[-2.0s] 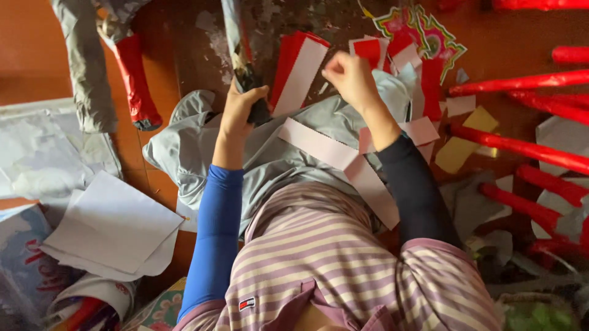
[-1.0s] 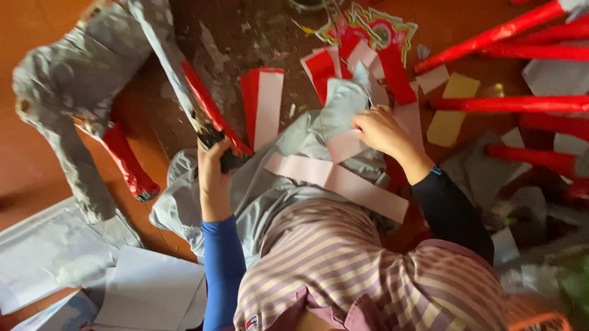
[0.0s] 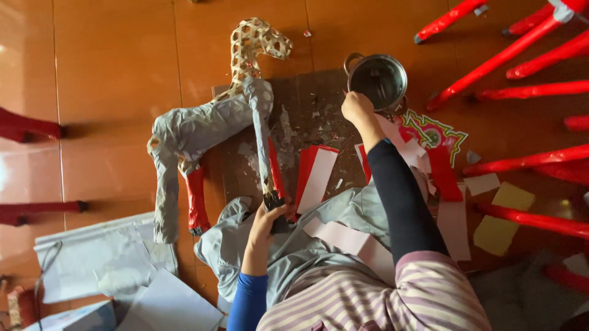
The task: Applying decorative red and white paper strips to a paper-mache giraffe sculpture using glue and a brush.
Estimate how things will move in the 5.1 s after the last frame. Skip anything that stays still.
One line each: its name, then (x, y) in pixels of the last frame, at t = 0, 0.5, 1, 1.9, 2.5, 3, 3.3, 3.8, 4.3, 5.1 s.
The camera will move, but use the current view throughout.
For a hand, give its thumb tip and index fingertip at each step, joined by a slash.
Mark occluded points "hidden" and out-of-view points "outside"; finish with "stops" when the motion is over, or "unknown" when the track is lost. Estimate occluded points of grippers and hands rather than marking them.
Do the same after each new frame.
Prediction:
paper-mache giraffe sculpture: (216, 120) (208, 128) (254, 161) (259, 171) (261, 170) (267, 168) (267, 167) (259, 167) (261, 164) (264, 160)
long red paper strip with white back: (403, 145) (345, 203) (318, 190) (321, 184) (327, 179) (334, 177) (311, 171) (265, 150) (293, 171) (285, 161)
left hand: (285, 207)/(285, 202) (252, 199)/(269, 187) (255, 212)/(257, 215) (263, 209)/(256, 202) (283, 207)/(274, 198) (272, 207)/(271, 194) (272, 209)/(249, 197) (291, 169)/(292, 149) (283, 204)/(272, 193) (278, 204)/(256, 186)
right hand: (347, 104)/(347, 105) (272, 214)/(255, 204) (278, 223)/(267, 207) (289, 206)/(287, 203) (303, 211)/(302, 219) (268, 193)/(270, 200) (269, 191)/(263, 193) (269, 212)/(273, 191) (288, 192)/(285, 190) (266, 189)/(261, 191)

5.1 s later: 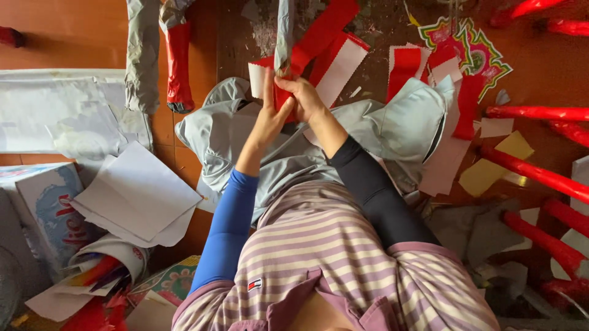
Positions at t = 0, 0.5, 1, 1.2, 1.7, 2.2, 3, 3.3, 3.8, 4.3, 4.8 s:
paper-mache giraffe sculpture: (284, 32) (178, 9) outside outside outside outside outside outside outside outside outside
long red paper strip with white back: (313, 41) (249, 15) (307, 65) (320, 74) (327, 59) (260, 64) (316, 42) (274, 72) (252, 1) (311, 39) (280, 57)
left hand: (290, 97)/(266, 68) (301, 36)/(298, 5) (293, 87)/(280, 67) (294, 92)/(273, 64) (296, 94)/(269, 56) (253, 52)/(217, 18) (289, 72)/(270, 44) (292, 83)/(265, 47) (263, 22)/outside (287, 52)/(262, 17) (302, 81)/(270, 27)
right hand: (277, 76)/(270, 76) (268, 87)/(284, 62) (311, 73)/(305, 74) (349, 80)/(338, 85) (284, 53)/(272, 63) (292, 55)/(267, 64) (299, 65)/(291, 70) (273, 44)/(272, 56) (280, 48)/(280, 43) (299, 49)/(293, 52) (278, 20)/(272, 31)

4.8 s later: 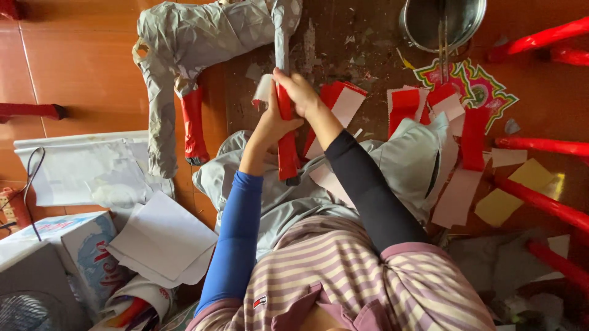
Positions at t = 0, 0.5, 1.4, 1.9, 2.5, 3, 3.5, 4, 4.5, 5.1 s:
paper-mache giraffe sculpture: (225, 32) (224, 32) (224, 50) (218, 50) (207, 56) (205, 55) (212, 51) (215, 46) (211, 44) (205, 48)
long red paper strip with white back: (281, 101) (269, 70) (287, 108) (270, 80) (266, 87) (265, 86) (288, 85) (289, 88) (280, 139) (278, 141)
thin glue brush: (444, 48) (444, 48) (429, 41) (393, 52) (288, 99) (405, 32) (425, 48) stops
left hand: (301, 119)/(270, 78) (274, 83)/(241, 56) (287, 77)/(287, 66) (264, 79)/(269, 73) (267, 93)/(259, 68) (266, 88)/(262, 69) (263, 70)/(287, 64) (289, 89)/(279, 78) (285, 95)/(263, 77) (263, 89)/(240, 73)
right hand: (276, 71)/(273, 80) (285, 60)/(271, 71) (414, 71)/(416, 65) (390, 90)/(381, 92) (312, 118)/(308, 109) (399, 67)/(390, 58) (278, 95)/(281, 88) (293, 92)/(288, 92) (272, 75)/(278, 82) (276, 80)/(273, 80)

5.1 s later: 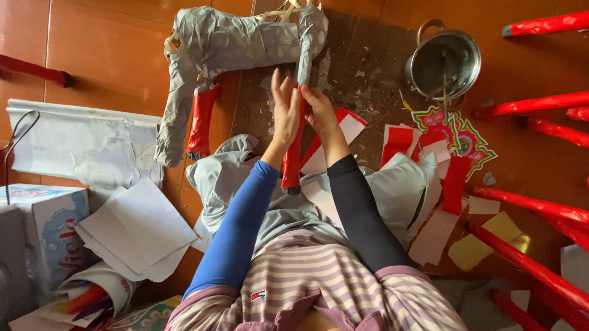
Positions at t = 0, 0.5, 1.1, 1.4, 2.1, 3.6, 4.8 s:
paper-mache giraffe sculpture: (247, 42) (245, 45) (244, 46) (247, 45) (223, 59) (283, 51) (283, 51)
long red paper strip with white back: (294, 143) (292, 138) (287, 143) (282, 152) (250, 161) (282, 204) (282, 204)
left hand: (294, 91)/(275, 72) (291, 97)/(294, 82) (293, 91)/(294, 85) (294, 90)/(296, 80) (146, 158)/(138, 153) (227, 154)/(246, 141) (182, 274)/(175, 293)
right hand: (305, 86)/(301, 86) (304, 87)/(303, 85) (304, 89)/(302, 88) (302, 91)/(297, 88) (293, 174)/(279, 173) (346, 175)/(347, 171) (277, 232)/(284, 233)

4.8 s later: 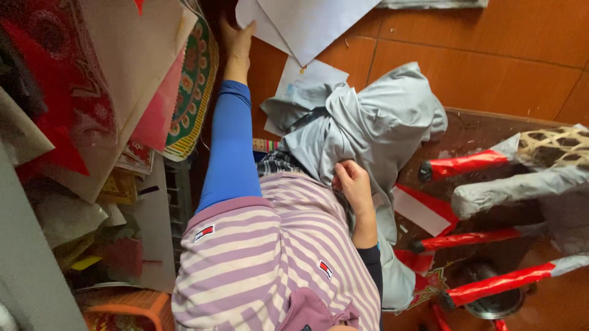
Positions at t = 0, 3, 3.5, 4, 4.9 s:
left hand: (255, 21)/(227, 10) outside outside outside (322, 100)/(312, 60)
right hand: (337, 165)/(335, 172) (335, 157)/(334, 167) (330, 159)/(328, 168) (336, 155)/(334, 164) (332, 144)/(334, 147)

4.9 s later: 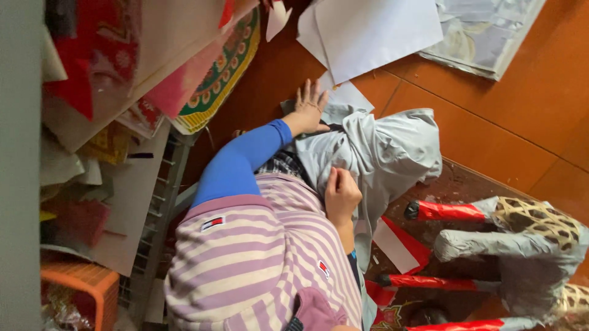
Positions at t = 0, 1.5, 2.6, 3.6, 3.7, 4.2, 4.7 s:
right hand: (334, 169)/(335, 173) (331, 166)/(333, 169) (330, 170)/(332, 164) outside outside outside (209, 323)/(207, 324)

